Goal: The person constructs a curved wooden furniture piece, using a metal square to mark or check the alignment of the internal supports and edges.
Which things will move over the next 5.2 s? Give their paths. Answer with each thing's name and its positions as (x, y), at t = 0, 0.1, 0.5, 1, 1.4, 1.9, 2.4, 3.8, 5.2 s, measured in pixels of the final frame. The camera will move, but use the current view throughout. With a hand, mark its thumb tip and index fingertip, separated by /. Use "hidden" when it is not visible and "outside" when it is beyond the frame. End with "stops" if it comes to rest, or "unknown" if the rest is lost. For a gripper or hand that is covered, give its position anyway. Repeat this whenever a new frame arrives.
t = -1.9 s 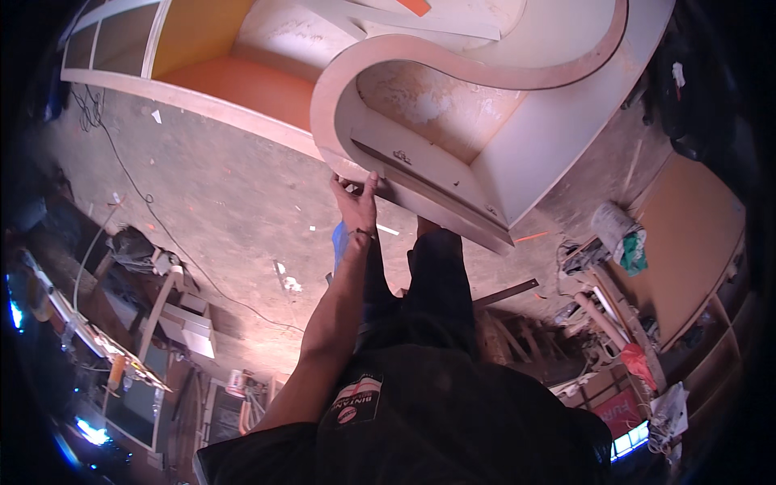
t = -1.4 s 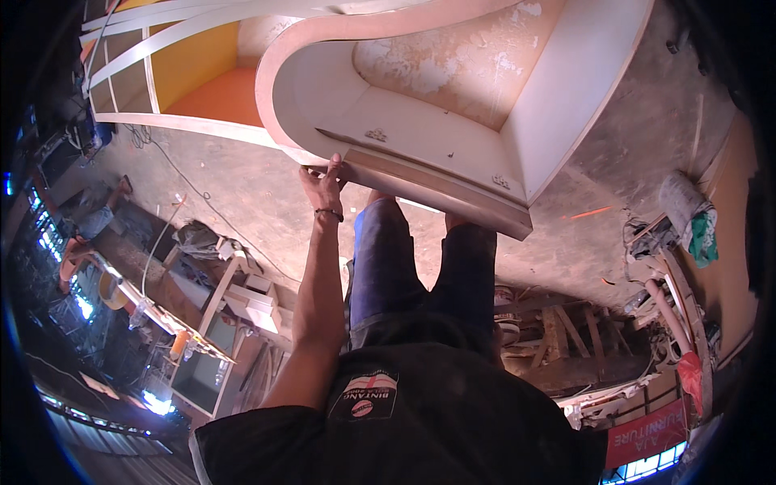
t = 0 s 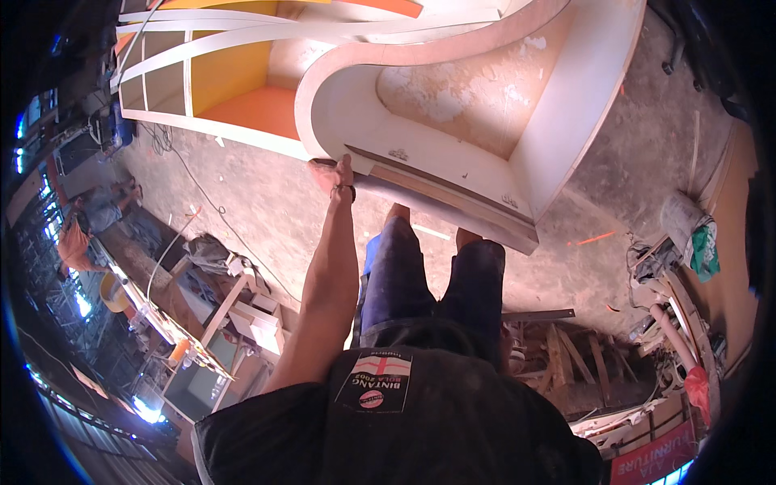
metal try square with red handle: (524, 316) (523, 313) (532, 314) (519, 330) (518, 327) (524, 323) (525, 321) (565, 7) (531, 9)
left hand: (344, 154)/(313, 153) (340, 155)/(308, 154) (343, 152)/(313, 158) (336, 151)/(299, 154) (329, 150)/(295, 154) (332, 151)/(297, 153) (333, 148)/(300, 151) (539, 17)/(510, 10) (526, 3)/(508, 3)
right hand: (495, 325)/(495, 323) (493, 324)/(493, 321) (503, 327)/(505, 323) (495, 338)/(493, 335) (494, 336)/(493, 333) (502, 332)/(500, 330) (501, 324)/(497, 322) (585, 45)/(581, 41) (552, 50)/(546, 49)

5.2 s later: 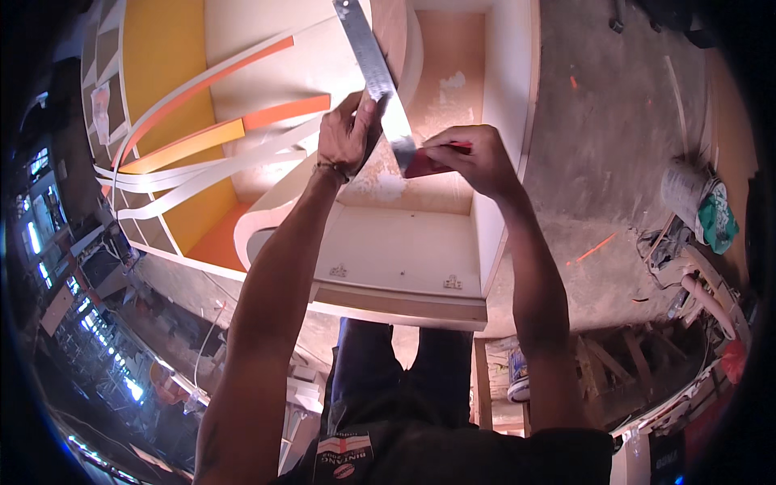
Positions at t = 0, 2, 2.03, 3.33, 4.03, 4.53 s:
metal try square with red handle: (388, 103) (390, 156) (388, 158) (384, 156) (369, 180) (356, 171)
left hand: (375, 104)/(372, 99) (305, 93)/(319, 106) (315, 94)/(316, 103) (365, 143)/(375, 123) (354, 154)/(360, 125) (367, 158)/(374, 138)
right hand: (424, 149)/(421, 147) (419, 198)/(414, 190) (416, 202)/(410, 194) (402, 190)/(400, 182) (391, 218)/(387, 210) (375, 209)/(373, 201)

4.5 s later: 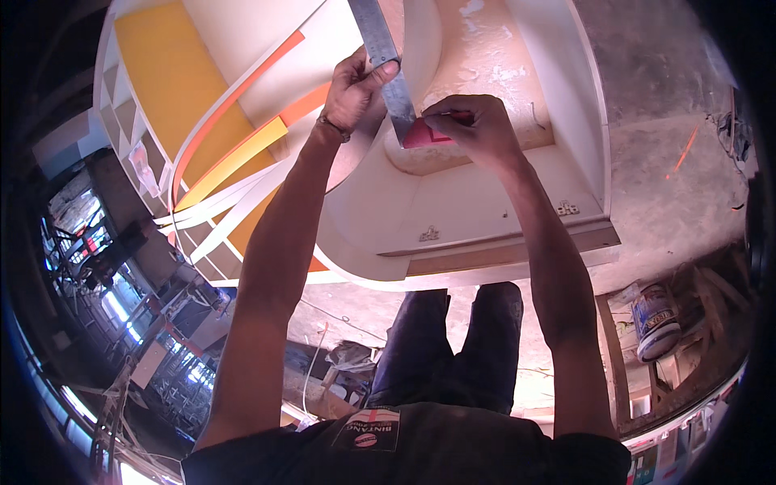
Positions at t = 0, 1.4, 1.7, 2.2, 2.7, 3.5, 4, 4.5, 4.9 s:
metal try square with red handle: (390, 85) (378, 127) (377, 123) (362, 113) (408, 116) (360, 142) (350, 131) (367, 163) (352, 165)
left hand: (395, 65)/(397, 49) (391, 103)/(394, 75) (386, 96)/(391, 73) (370, 77)/(376, 86) (295, 102)/(296, 88) (372, 124)/(377, 95) (358, 105)/(365, 107) (299, 130)/(285, 107) (364, 162)/(372, 113)
right hand: (429, 119)/(425, 114) (413, 167)/(407, 160) (409, 166)/(403, 159) (390, 150)/(388, 145) (427, 158)/(426, 147) (377, 185)/(373, 179) (368, 174)/(365, 169) (384, 204)/(382, 195) (364, 208)/(360, 201)

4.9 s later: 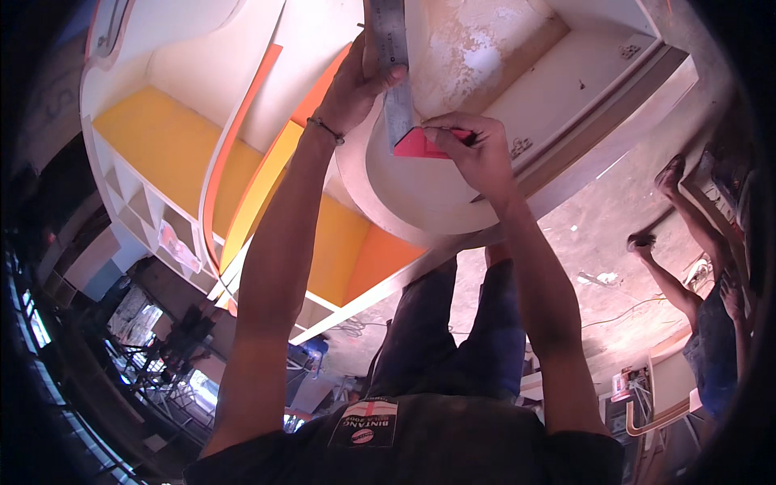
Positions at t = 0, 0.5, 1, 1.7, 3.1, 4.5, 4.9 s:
metal try square with red handle: (395, 87) (372, 77) (391, 98) (375, 97) (373, 108) (379, 118) (362, 153)
left hand: (407, 73)/(388, 30) (378, 55)/(380, 48) (363, 84)/(353, 54) (367, 102)/(371, 84) (325, 136)/(328, 113) (319, 150)/(304, 144) (372, 150)/(358, 134)
right hand: (433, 135)/(425, 128) (411, 115)/(402, 108) (435, 139)/(428, 132) (425, 134)/(417, 128) (419, 125)/(414, 119) (433, 145)/(423, 138) (421, 170)/(415, 167)

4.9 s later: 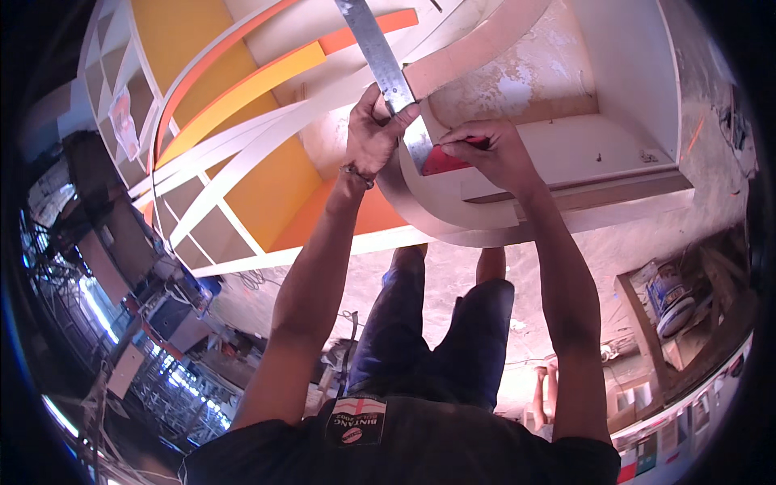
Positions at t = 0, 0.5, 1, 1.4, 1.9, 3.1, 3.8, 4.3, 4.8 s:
metal try square with red handle: (398, 99) (378, 105) (420, 111) (390, 133) (378, 136) (391, 161) (377, 150) (413, 182) (401, 192)
thin laminate offcut strips: hidden hidden (371, 154) (360, 137) (357, 137) (363, 175) (354, 201) (385, 206) (384, 211)
left hand: (410, 102)/(398, 81) (384, 93)/(388, 93) (336, 153)/(345, 137) (401, 128)/(389, 121) (386, 128)/(381, 113) (393, 150)/(384, 133) (359, 175)/(368, 155) (410, 174)/(400, 165) (395, 181)/(410, 178)
right hand: (448, 145)/(442, 140) (421, 128)/(417, 123) (467, 131)/(459, 126) (440, 146)/(435, 142) (422, 147)/(418, 142) (444, 160)/(442, 155) (416, 149)/(413, 144) (452, 168)/(449, 165) (438, 181)/(436, 179)

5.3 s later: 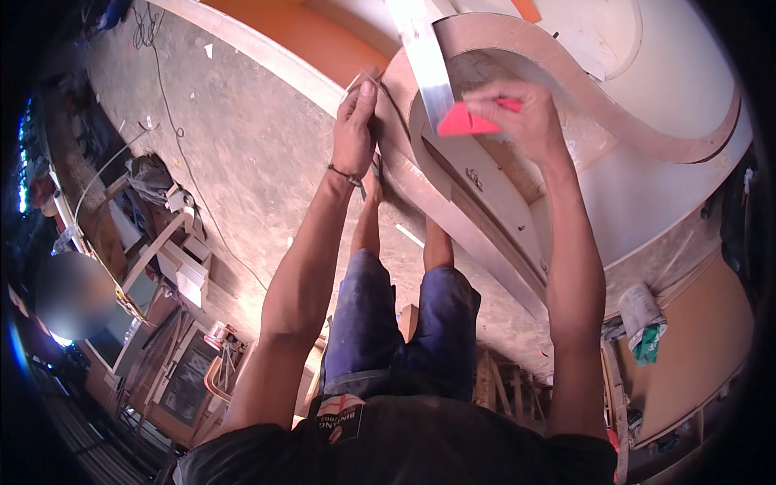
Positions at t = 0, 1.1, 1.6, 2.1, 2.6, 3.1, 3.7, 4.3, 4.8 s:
metal try square with red handle: (430, 75) (392, 97) (385, 96) (381, 92) (420, 84) (440, 130) (417, 138) (409, 140) (404, 142)
thin laminate offcut strips: (361, 81) (357, 89) (361, 89) (349, 88) (344, 112) (357, 93) (361, 127) (352, 127) (342, 129)
left hand: (367, 79)/(380, 66) (409, 80)/(405, 69) (394, 74)/(399, 76) (373, 65)/(381, 80) (367, 89)/(371, 100) (374, 121)/(369, 108) (396, 111)/(390, 108) (386, 109)/(386, 111) (374, 116)/(380, 122)
right hand: (472, 107)/(466, 100) (452, 132)/(450, 127) (438, 125)/(438, 121) (436, 113)/(436, 104) (512, 105)/(492, 108) (543, 122)/(521, 137) (499, 107)/(490, 135) (490, 106)/(482, 136) (482, 104)/(473, 132)

